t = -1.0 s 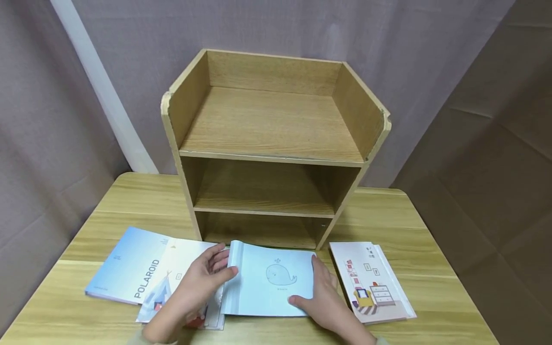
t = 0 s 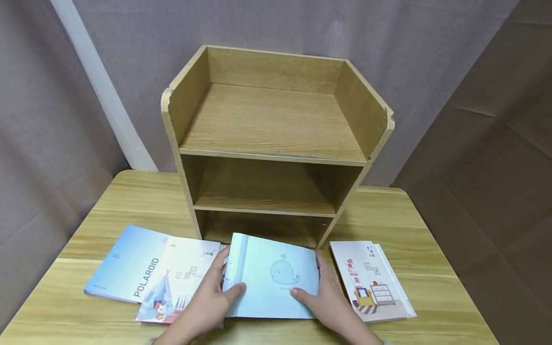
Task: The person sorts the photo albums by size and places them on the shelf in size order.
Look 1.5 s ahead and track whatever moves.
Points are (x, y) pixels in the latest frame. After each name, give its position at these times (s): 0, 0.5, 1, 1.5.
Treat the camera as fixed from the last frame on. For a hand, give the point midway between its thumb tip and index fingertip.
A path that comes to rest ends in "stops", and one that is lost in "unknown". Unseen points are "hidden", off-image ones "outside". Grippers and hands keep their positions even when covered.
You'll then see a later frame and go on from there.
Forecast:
light blue whale photo album: (271, 278) (261, 272) (261, 261) (278, 242)
left hand: (249, 261) (240, 253) (227, 245) (229, 244)
right hand: (314, 268) (315, 266) (306, 276) (325, 254)

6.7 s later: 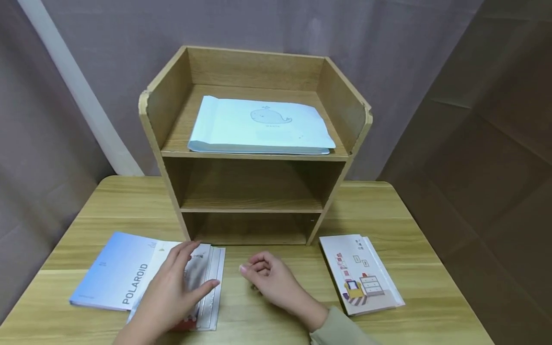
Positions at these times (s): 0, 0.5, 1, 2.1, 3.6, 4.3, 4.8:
white photo album with tent picture: (197, 274) (183, 287) (190, 287) (227, 283) (243, 241) (243, 239) (240, 234)
left hand: (219, 260) (194, 268) (189, 263) (216, 260) (239, 263) (239, 262) (235, 259)
right hand: (254, 264) (248, 269) (246, 271) (259, 269) (280, 234) (279, 233) (274, 237)

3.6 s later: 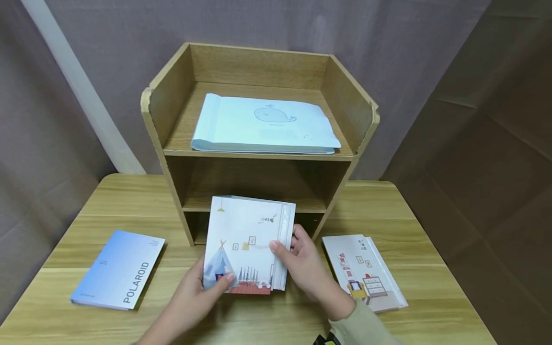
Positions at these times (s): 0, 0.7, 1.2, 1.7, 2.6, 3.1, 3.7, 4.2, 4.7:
white photo album with tent picture: (249, 244) (248, 244) (244, 238) (234, 221) (223, 208) (221, 203) (221, 196) (223, 188) (225, 182)
left hand: (242, 264) (242, 262) (238, 259) (228, 245) (217, 234) (217, 232) (217, 223) (223, 218) (225, 213)
right hand: (283, 234) (282, 233) (277, 238) (266, 255) (262, 238) (259, 235) (258, 226) (257, 219) (258, 215)

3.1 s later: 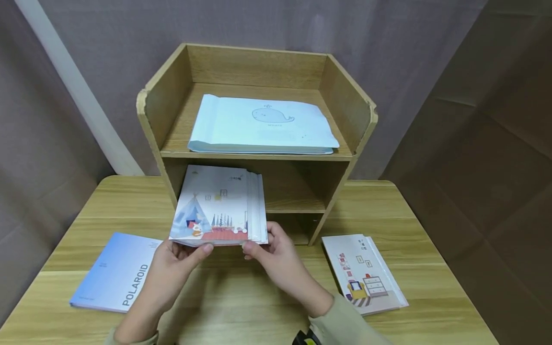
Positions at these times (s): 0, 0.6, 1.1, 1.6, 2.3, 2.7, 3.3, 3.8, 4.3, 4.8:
white photo album with tent picture: (220, 204) (220, 197) (222, 189) (224, 183) stops
left hand: (216, 234) (216, 224) (222, 220) (224, 215) (223, 211) (231, 221) (262, 246) (290, 259) (325, 274) (346, 286)
right hand: (258, 236) (257, 227) (256, 220) (257, 215) (257, 215) (270, 231) (313, 250) (347, 254) (365, 250) (379, 251)

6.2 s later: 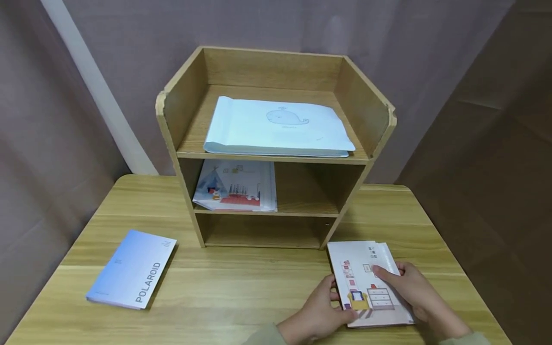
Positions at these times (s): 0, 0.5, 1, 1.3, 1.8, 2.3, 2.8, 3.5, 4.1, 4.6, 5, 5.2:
white photo album with armchair and dresser picture: (368, 282) (370, 290) (337, 281) (321, 279) (303, 271) (301, 263) (299, 258) (297, 246) (290, 229) (293, 216) (297, 210) (298, 207)
left hand: (359, 293) (357, 296) (337, 294) (317, 290) (305, 287) (304, 281) (299, 276) (292, 261) (286, 244) (288, 235) (289, 230) (289, 227)
right hand: (387, 267) (388, 270) (360, 257) (346, 253) (331, 247) (329, 241) (328, 238) (324, 243) (318, 251) (322, 248) (326, 237) (327, 233)

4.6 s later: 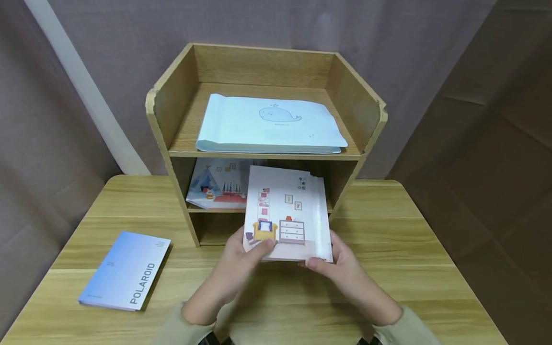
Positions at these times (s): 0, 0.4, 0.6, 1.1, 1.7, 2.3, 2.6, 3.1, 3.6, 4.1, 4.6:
white photo album with armchair and dresser picture: (287, 213) (291, 207) (291, 204) (293, 201) (296, 199) (295, 198) (295, 196) (293, 191) (292, 187) (291, 183) (291, 183)
left hand: (283, 232) (284, 227) (284, 224) (285, 225) (287, 226) (287, 226) (287, 223) (288, 224) (288, 221) (287, 213) (287, 215)
right hand: (317, 244) (321, 233) (322, 229) (323, 227) (323, 228) (319, 227) (319, 225) (314, 223) (312, 224) (311, 216) (308, 217)

